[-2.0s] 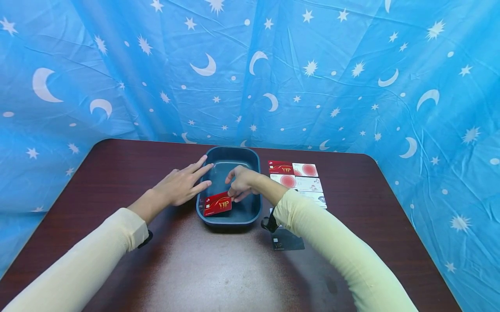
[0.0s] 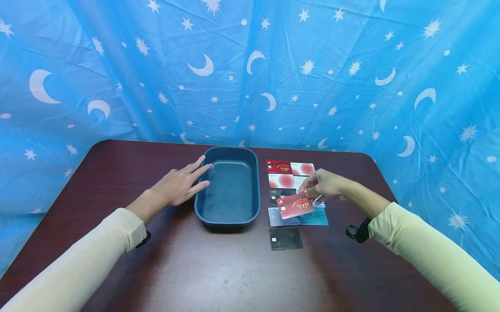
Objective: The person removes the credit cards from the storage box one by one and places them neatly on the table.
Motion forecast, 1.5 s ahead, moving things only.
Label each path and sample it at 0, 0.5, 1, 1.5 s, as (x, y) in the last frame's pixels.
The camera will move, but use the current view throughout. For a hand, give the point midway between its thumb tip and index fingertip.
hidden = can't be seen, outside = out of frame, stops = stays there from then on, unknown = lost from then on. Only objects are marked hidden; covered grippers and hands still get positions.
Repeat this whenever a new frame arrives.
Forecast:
red VIP card: (295, 206) (312, 223) (319, 232) hidden
right hand: (298, 196) (313, 214) (320, 224) unknown

